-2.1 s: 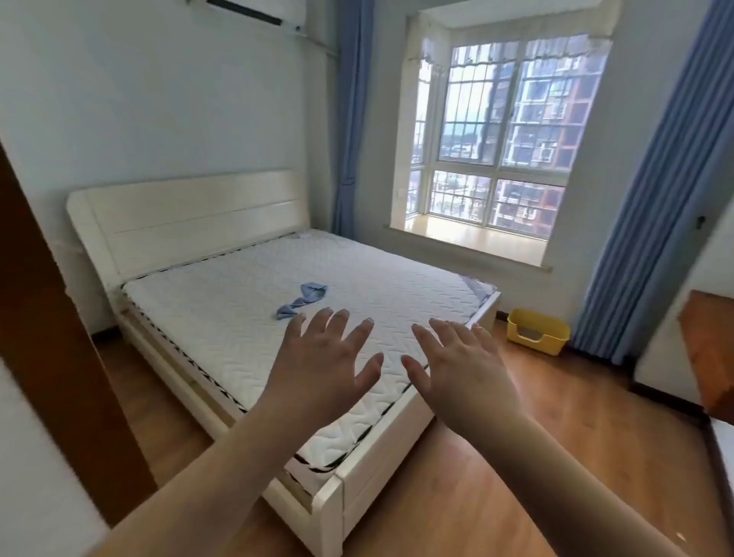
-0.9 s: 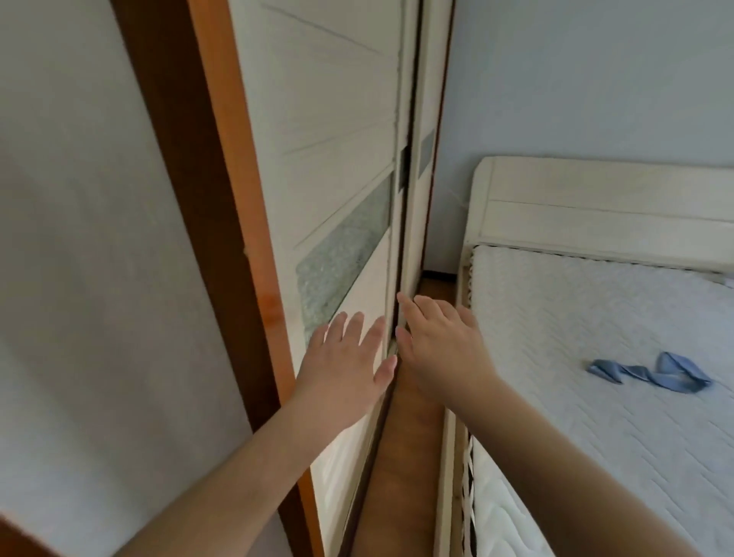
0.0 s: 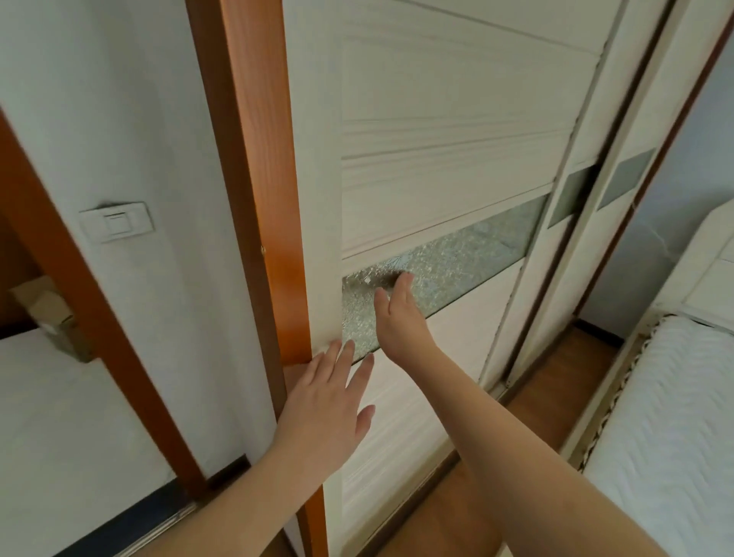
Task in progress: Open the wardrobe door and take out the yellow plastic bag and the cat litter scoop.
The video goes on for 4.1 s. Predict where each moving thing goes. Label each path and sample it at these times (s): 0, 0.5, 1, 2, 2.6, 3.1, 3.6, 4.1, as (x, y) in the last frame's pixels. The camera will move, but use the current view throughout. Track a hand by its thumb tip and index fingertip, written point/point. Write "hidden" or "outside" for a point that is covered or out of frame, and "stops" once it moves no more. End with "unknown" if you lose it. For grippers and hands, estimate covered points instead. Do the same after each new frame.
white sliding wardrobe door: (436, 224) (455, 223) (487, 225) (492, 204) (518, 203) (547, 214) (538, 225) (447, 359)
left hand: (376, 393)/(370, 343) (380, 400)/(370, 345) (388, 372)/(350, 317) (405, 347)/(380, 293) (440, 320)/(431, 269) (470, 312)/(473, 268) (411, 330)/(407, 297) (354, 377)/(340, 353)
right hand: (378, 291)/(402, 272) (394, 273)/(419, 264) (343, 250)/(382, 188) (384, 243)/(407, 197) (441, 222)/(460, 187) (491, 213)/(503, 182) (510, 218)/(517, 180) (389, 338)/(375, 317)

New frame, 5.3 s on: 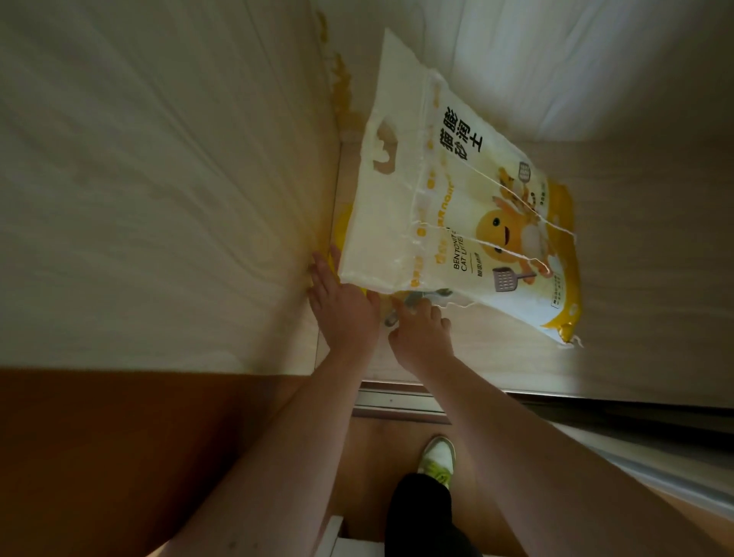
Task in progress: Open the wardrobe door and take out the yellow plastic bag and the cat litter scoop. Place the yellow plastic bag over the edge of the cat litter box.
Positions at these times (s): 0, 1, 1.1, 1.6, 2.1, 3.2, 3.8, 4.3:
yellow plastic bag: (343, 247) (397, 373) (399, 412) outside outside hidden hidden hidden
pale blue litter scoop: (417, 300) (451, 422) (440, 497) outside outside hidden hidden hidden
left hand: (368, 289)/(340, 267) (380, 418)/(373, 399) (377, 448)/(374, 425) outside outside unknown
right hand: (398, 326)/(398, 296) (442, 477)/(447, 445) (445, 519)/(437, 496) outside outside unknown

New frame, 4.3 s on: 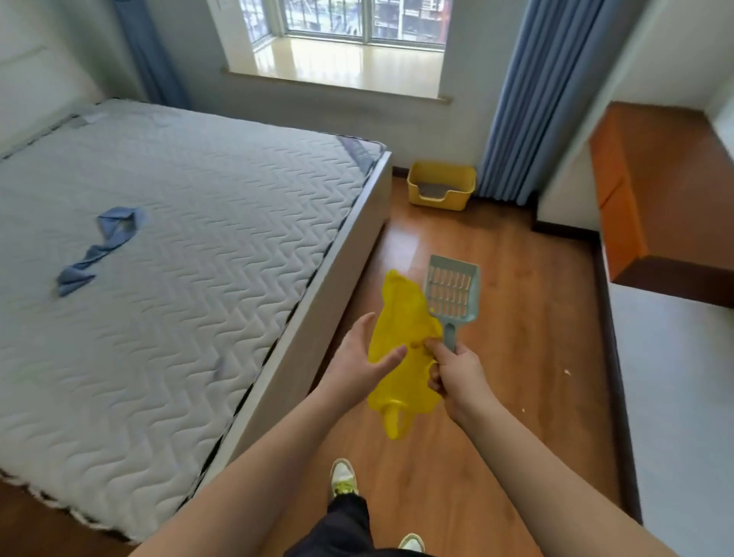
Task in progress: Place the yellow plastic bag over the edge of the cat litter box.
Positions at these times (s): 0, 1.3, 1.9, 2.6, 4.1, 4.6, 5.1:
yellow plastic bag: (403, 350) (472, 199) (466, 185) (461, 149) (444, 120) (444, 152) (438, 201)
pale blue litter scoop: (451, 293) (535, 203) (490, 152) (510, 134) (471, 102) (463, 143) (449, 185)
left hand: (404, 348)/(376, 315) (431, 171)/(435, 164) (471, 147)/(468, 151) (424, 132)/(432, 130) (436, 113)/(426, 121) (432, 147)/(429, 145) (425, 195)/(422, 199)
right hand: (426, 341)/(429, 347) (517, 224)/(519, 230) (475, 176)/(476, 179) (502, 152)/(499, 155) (468, 113)/(469, 115) (464, 150)/(463, 150) (452, 194)/(454, 193)

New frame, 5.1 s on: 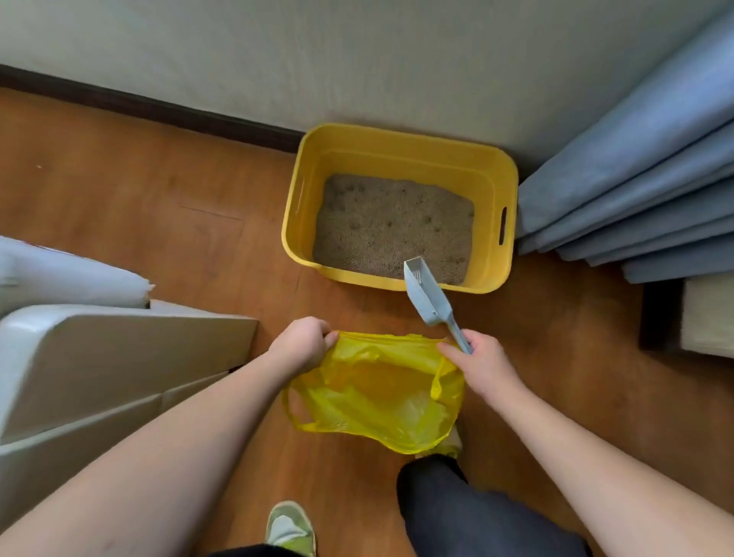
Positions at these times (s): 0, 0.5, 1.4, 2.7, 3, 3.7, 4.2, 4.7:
yellow plastic bag: (381, 388) (358, 340) (364, 325) (363, 335) (351, 319) (355, 337) (364, 315) (367, 325)
pale blue litter scoop: (428, 294) (400, 302) (395, 280) (379, 312) (390, 296) (379, 330) (386, 301) (372, 328)
left hand: (337, 329)/(328, 343) (328, 292)/(323, 298) (325, 276)/(328, 277) (310, 305)/(344, 295) (288, 310)/(286, 318) (330, 337)/(330, 343) (331, 349)/(325, 347) (353, 326)/(360, 322)
right hand: (437, 345)/(446, 352) (415, 339)/(416, 328) (428, 314)/(418, 287) (398, 318)/(413, 332) (404, 302)/(419, 312) (393, 329)/(415, 336) (397, 302)/(417, 311) (388, 339)/(400, 326)

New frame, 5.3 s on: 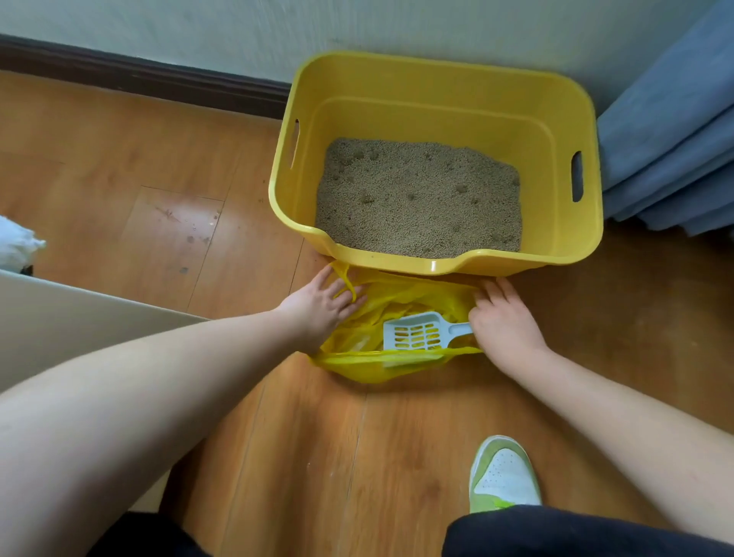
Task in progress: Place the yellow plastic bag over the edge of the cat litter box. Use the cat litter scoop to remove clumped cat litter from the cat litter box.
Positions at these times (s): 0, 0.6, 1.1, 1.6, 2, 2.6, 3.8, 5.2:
pale blue litter scoop: (417, 335) (420, 334) (442, 320) (487, 156) (511, 209) (469, 201) (482, 172) (431, 211)
left hand: (329, 326)/(365, 291) (348, 337)/(350, 274) (348, 297)/(334, 285) (333, 215)/(327, 171) (336, 222)/(323, 178) (336, 221)/(330, 194) (336, 217)/(340, 187) (323, 182)/(295, 138)
right hand: (493, 339)/(495, 331) (451, 342)/(495, 344) (484, 338)/(509, 348) (543, 197)/(543, 205) (543, 200)/(567, 211) (479, 215)/(483, 221) (523, 192)/(516, 217) (470, 205)/(468, 227)

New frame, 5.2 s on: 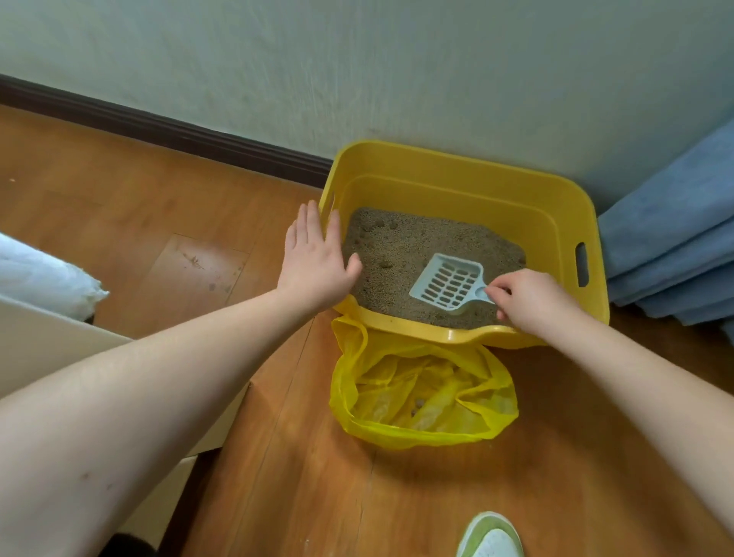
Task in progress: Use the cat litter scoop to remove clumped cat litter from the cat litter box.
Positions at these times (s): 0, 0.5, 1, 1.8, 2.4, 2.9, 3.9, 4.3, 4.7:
pale blue litter scoop: (451, 285) (411, 263) (383, 247) (379, 233) (380, 226) (394, 246) (439, 381) (438, 307) (526, 288)
gray cat litter clumps: hidden (369, 201) (369, 201) (379, 209) (378, 215) (397, 244) (405, 394) stops
left hand: (355, 251)/(333, 209) (359, 261)/(340, 211) (359, 263)/(347, 213) (358, 264)/(346, 213) (359, 260)/(344, 210) (354, 258)/(340, 208) (351, 261)/(341, 213) (353, 261)/(342, 214) (357, 261)/(348, 215)

